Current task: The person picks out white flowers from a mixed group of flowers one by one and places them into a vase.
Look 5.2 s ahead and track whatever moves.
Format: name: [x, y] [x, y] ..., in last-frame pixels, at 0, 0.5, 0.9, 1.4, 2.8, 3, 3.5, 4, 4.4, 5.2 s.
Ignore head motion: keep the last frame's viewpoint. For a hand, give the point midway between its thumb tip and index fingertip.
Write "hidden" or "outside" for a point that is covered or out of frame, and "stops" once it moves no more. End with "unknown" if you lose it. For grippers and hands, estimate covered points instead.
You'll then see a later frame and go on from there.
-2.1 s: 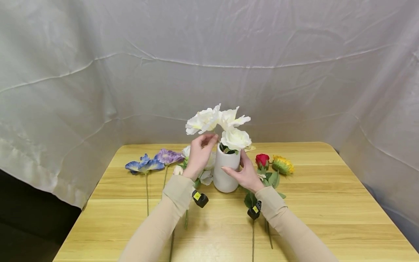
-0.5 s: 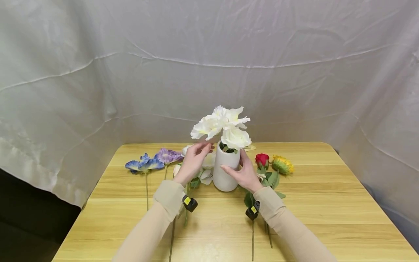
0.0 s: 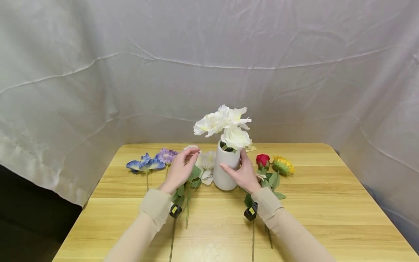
large white iris: [208, 160] [208, 160] [208, 160] [208, 160] [196, 162] [196, 162] [198, 164] [200, 165] [197, 161] [179, 139]
left hand: [201, 152] [187, 162] [183, 170] [193, 181] [189, 191] [188, 189] [188, 185] [191, 184] [189, 181] [183, 162]
right hand: [228, 155] [231, 156] [232, 154] [245, 166] [224, 191] [223, 191] [224, 192] [224, 192] [225, 193] [246, 172]

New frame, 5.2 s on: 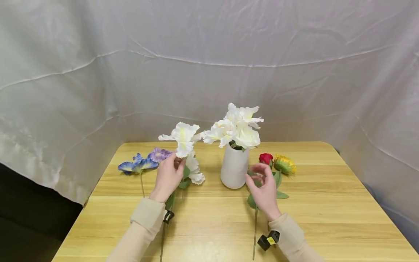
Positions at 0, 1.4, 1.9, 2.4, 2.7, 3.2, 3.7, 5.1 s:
white ceramic vase: [234, 167] [232, 169] [230, 170] [226, 171] stops
large white iris: [182, 138] [164, 124] [161, 115] [165, 109] [169, 109] [180, 117] [191, 128] [199, 123]
left hand: [186, 161] [180, 144] [183, 135] [191, 128] [194, 128] [202, 133] [211, 142] [208, 141]
right hand: [250, 171] [241, 160] [235, 160] [230, 160] stops

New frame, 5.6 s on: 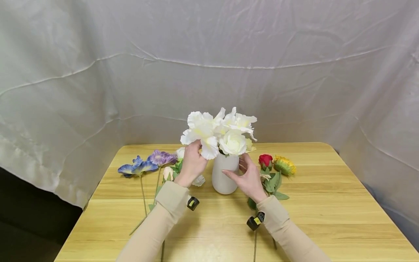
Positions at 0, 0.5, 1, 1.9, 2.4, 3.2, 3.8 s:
white ceramic vase: [225, 172] [225, 173] [225, 172] [225, 172] [225, 175] [226, 179] [226, 182]
large white iris: [202, 131] [204, 135] [204, 134] [209, 144] stops
left hand: [212, 146] [214, 150] [213, 147] [204, 158] [189, 164] [182, 168] [184, 169]

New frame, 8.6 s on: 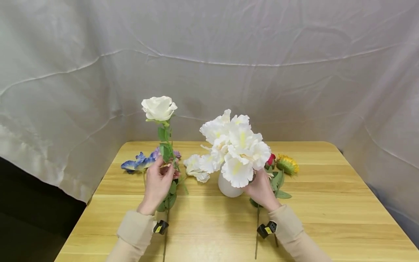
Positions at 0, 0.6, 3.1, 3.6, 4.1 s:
large white iris: [245, 156] [246, 155] hidden hidden [268, 149]
white rose with leafy stem: [159, 109] [163, 102] [231, 115] [245, 105] [264, 122]
left hand: [178, 161] [189, 157] [234, 142] [237, 146] [239, 152]
right hand: [242, 169] [256, 148] unknown

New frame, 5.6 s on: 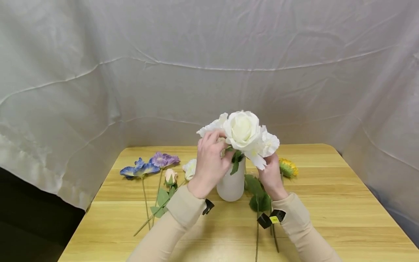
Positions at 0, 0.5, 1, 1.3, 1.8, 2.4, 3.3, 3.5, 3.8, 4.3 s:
white ceramic vase: [231, 180] [231, 180] [231, 180] [231, 180] [230, 180] [228, 177] [227, 169] stops
large white iris: [264, 146] [267, 146] [264, 147] [263, 148] [254, 139] stops
white rose with leafy stem: [242, 130] [248, 140] [237, 146] [233, 142] stops
left hand: [237, 148] [237, 155] [229, 160] [211, 153] [183, 159] [176, 174] [181, 179] [181, 182] [180, 185] [181, 187]
right hand: [254, 146] [254, 146] [253, 152] [252, 158] [238, 169] [236, 163] [240, 168] [238, 174] stops

